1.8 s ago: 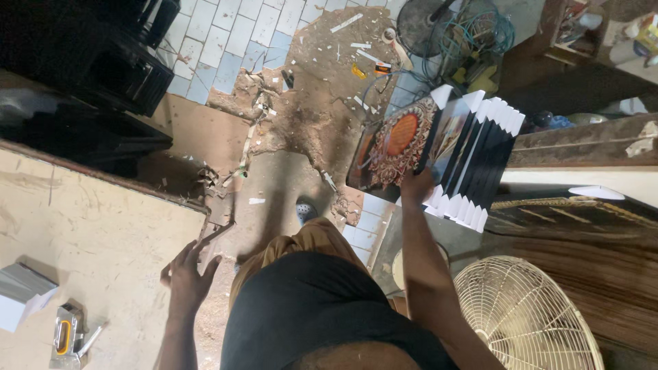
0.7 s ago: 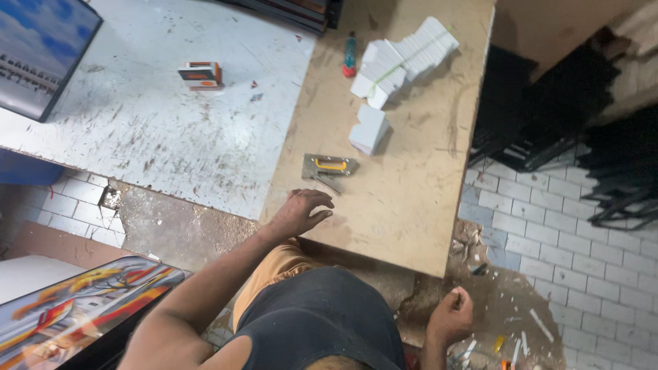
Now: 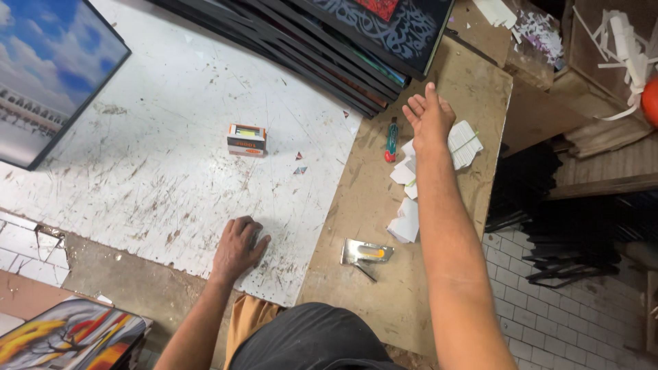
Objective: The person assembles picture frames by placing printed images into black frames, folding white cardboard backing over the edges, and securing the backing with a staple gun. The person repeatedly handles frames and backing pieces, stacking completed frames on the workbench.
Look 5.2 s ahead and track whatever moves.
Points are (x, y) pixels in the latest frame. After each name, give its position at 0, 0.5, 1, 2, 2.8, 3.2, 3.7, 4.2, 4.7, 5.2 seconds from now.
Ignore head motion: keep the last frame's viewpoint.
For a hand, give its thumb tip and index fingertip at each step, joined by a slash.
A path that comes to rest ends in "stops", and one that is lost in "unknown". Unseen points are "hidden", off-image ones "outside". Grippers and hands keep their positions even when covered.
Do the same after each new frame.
black-framed Arabic calligraphy picture: (365, 15) outside (372, 167) (376, 294) (429, 297) (474, 303) (468, 296) (463, 305) (419, 292) (390, 294)
white cardboard corner protector: hidden hidden hidden (455, 230) (529, 275) (550, 351) (539, 334) (535, 349) (493, 357) (505, 369)
left hand: (267, 240)/(260, 229) (267, 218)/(260, 216) (238, 179)/(257, 174) (500, 369)/(479, 321) (528, 361)/(536, 338) outside/(565, 337) (537, 350)/(554, 344) (537, 366)/(543, 353) outside/(507, 346) outside/(492, 355)
right hand: (431, 86)/(426, 90) (403, 136)/(404, 126) (526, 254)/(508, 247) (455, 274)/(447, 256) (533, 286)/(522, 279) (509, 349)/(524, 345) (506, 342)/(523, 340) (514, 349)/(511, 336) (472, 332)/(454, 339) (373, 276)/(377, 265)

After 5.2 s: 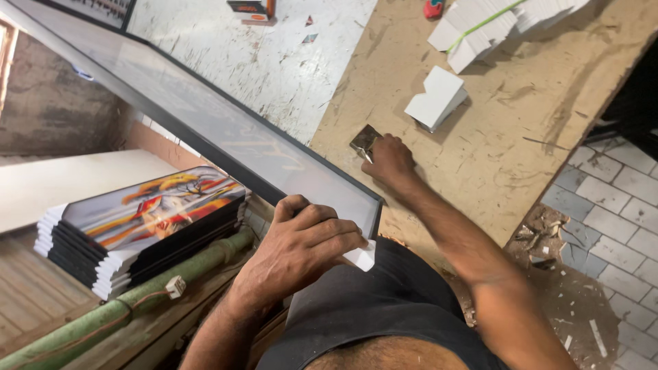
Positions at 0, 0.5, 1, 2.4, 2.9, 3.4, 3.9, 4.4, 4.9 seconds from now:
black-framed Arabic calligraphy picture: (211, 128) (220, 138) (209, 135) (183, 106) (199, 163) (138, 123) (115, 98) (139, 110) (141, 132)
metal staple gun with yellow grip: (370, 146) (386, 246) (361, 218) (385, 149) stops
white cardboard corner protector: (361, 256) (337, 261) (338, 261) (371, 259) (237, 199) (105, 140) outside outside hidden
white cardboard corner protector: (434, 97) (434, 97) (434, 97) (567, 247) (433, 158) (254, 129) (219, 125) (228, 147) (216, 194)
left hand: (348, 267)/(364, 242) (330, 269)/(343, 246) (333, 265)/(339, 245) (173, 97)/(155, 83) (164, 130)/(164, 114) (156, 124)/(148, 85) (136, 105)/(100, 88) (140, 128)/(128, 99) (139, 160)/(142, 145)
right hand: (369, 164)/(380, 154) (399, 256)/(391, 239) (363, 223)/(376, 218) (523, 298)/(511, 271) (348, 160)/(361, 166) (122, 112)/(123, 99) (124, 103)/(110, 92) (142, 108)/(152, 108) (258, 98)/(274, 108)

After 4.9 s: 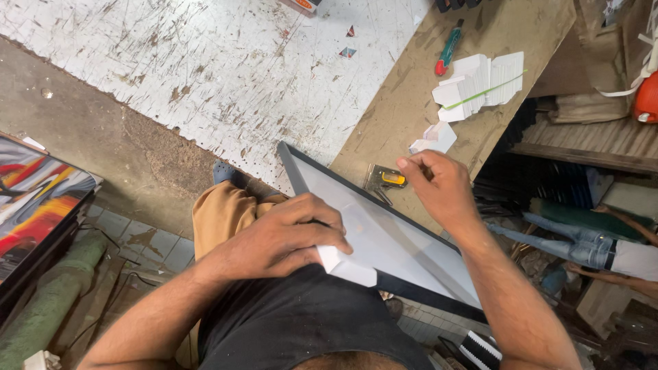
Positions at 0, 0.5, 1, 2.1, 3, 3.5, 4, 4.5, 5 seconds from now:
black-framed Arabic calligraphy picture: (396, 247) (379, 258) (378, 271) (374, 265) (536, 242) (599, 232) (460, 202) (467, 220) (448, 210)
metal staple gun with yellow grip: (388, 178) (373, 179) (367, 204) (377, 159) hidden hidden (383, 160) stops
white cardboard corner protector: (345, 267) (322, 302) (314, 313) (324, 320) outside hidden hidden hidden hidden
left hand: (327, 268)/(346, 249) (296, 292)/(314, 282) (300, 300)/(320, 286) (299, 300)/(316, 287) (351, 176)/(330, 150) outside (471, 238)/(468, 215) (491, 253)/(459, 213) (478, 204)/(450, 177)
right hand: (402, 166)/(408, 176) (373, 198)/(378, 177) (374, 211)/(375, 217) (369, 172)/(383, 159) (574, 277)/(581, 278) (518, 256)/(524, 238) (380, 353)/(384, 337) (270, 325)/(276, 313) outside/(514, 349)

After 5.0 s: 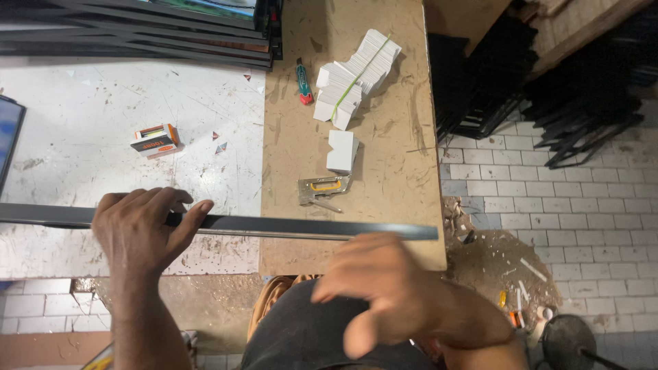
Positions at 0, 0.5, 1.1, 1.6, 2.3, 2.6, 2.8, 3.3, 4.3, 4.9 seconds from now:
black-framed Arabic calligraphy picture: (190, 224) (245, 209) (280, 190) (375, 171) (377, 172) (364, 169) (352, 170) (290, 184) (265, 210) (261, 214)
metal staple gun with yellow grip: (324, 188) (324, 188) (324, 188) (324, 188) (324, 188) (324, 188) (324, 188) (324, 188) (411, 234) (367, 226)
white cardboard corner protector: (340, 150) (344, 147) (394, 139) (446, 198) (436, 193) (430, 209) (427, 221) (436, 231) (414, 258) (415, 253)
left hand: (210, 201)/(183, 203) (426, 243)/(428, 216) (441, 219)/(438, 197) (463, 207)/(456, 173) (450, 196)/(453, 183) (445, 213)/(447, 196) (443, 219)/(448, 186) (430, 239)/(435, 220) (409, 268)/(400, 242) (409, 267)/(401, 241)
right hand: (373, 342)/(338, 298) (343, 175)/(351, 162) (418, 147)/(417, 147) (453, 207)/(461, 200) (450, 204)/(459, 194) (437, 203)/(428, 203) (423, 203)/(420, 220) (327, 213)/(325, 188) (439, 229)/(414, 223) (371, 232)/(378, 222)

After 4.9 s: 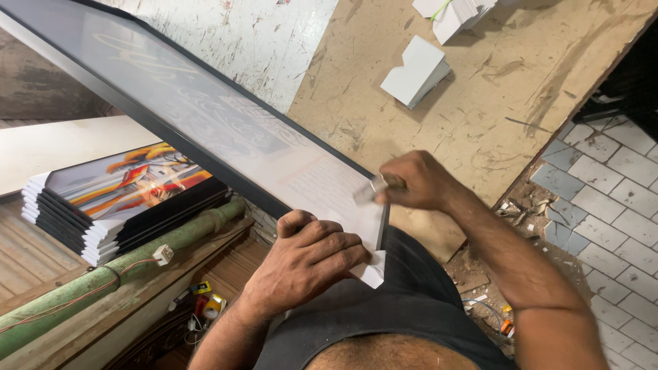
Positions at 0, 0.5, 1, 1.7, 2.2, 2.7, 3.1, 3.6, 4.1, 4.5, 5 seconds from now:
black-framed Arabic calligraphy picture: (216, 123) (194, 134) (140, 110) (247, 191) (125, 140) (96, 98) (101, 93) (130, 130) (134, 141) (125, 152) (145, 153)
metal staple gun with yellow grip: (378, 189) (376, 141) stops
white cardboard corner protector: hidden hidden hidden hidden hidden (118, 85) (124, 84) (145, 88) (142, 92) (136, 93) (142, 94)
white cardboard corner protector: (371, 269) (365, 275) (359, 264) hidden hidden outside outside hidden hidden hidden hidden
white cardboard corner protector: (413, 71) (414, 72) (441, 69) (437, 134) (331, 129) (246, 122) (236, 107) (247, 174) (225, 206) (221, 192) (218, 214)
left hand: (354, 276)/(364, 248) (354, 277)/(363, 256) (245, 192)/(249, 163) (234, 176)/(242, 163) (131, 112)/(128, 84) (139, 104)/(105, 63) (126, 109)/(97, 81) (125, 141)/(115, 99) (125, 168)/(138, 157) (125, 163)/(139, 149) (119, 171)/(143, 168)
right hand: (372, 201)/(396, 191) (374, 118)/(396, 95) (436, 82)/(435, 79) (347, 171)/(360, 178) (145, 131)/(164, 129) (99, 98)/(82, 88) (103, 101)/(83, 88) (156, 121)/(168, 135) (186, 106)/(204, 121) (115, 163)/(95, 139) (226, 120)/(245, 104)

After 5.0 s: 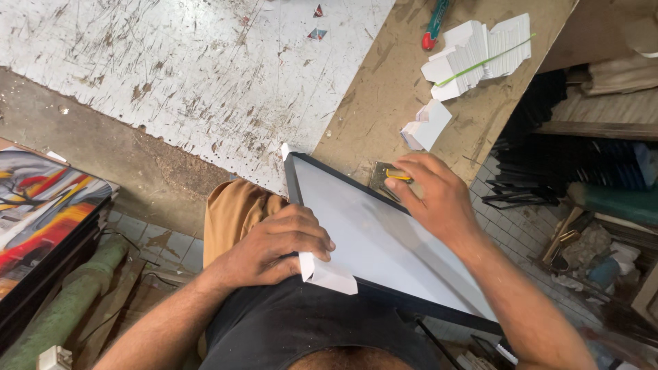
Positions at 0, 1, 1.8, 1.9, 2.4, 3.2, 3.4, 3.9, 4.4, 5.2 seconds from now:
black-framed Arabic calligraphy picture: (396, 247) (381, 239) (379, 255) (379, 250) (469, 251) (504, 328) (500, 346) (425, 352) (395, 345) (386, 348)
metal staple gun with yellow grip: (393, 177) (357, 270) (364, 185) (371, 160) (384, 175) stops
white cardboard corner protector: (285, 150) (285, 150) (280, 154) (286, 153) (314, 155) (496, 262) (525, 280) (438, 304) (428, 358) outside
white cardboard corner protector: (326, 274) (322, 293) (320, 289) (322, 288) (326, 220) (514, 271) (508, 363) hidden hidden outside
left hand: (306, 270)/(325, 256) (306, 291)/(320, 273) (304, 290)/(317, 275) (306, 286)/(319, 273) (321, 233)/(328, 190) (495, 238)/(495, 218) (493, 306)/(505, 298) (436, 349)/(441, 353) (370, 292)/(382, 282) (357, 259)/(360, 249)
right hand: (393, 186)/(398, 168) (367, 282)/(388, 290) (368, 192)/(377, 195) (367, 175)/(380, 158) (449, 260)/(440, 238) outside outside (411, 367)/(415, 367) (390, 366)/outside (387, 369)/outside

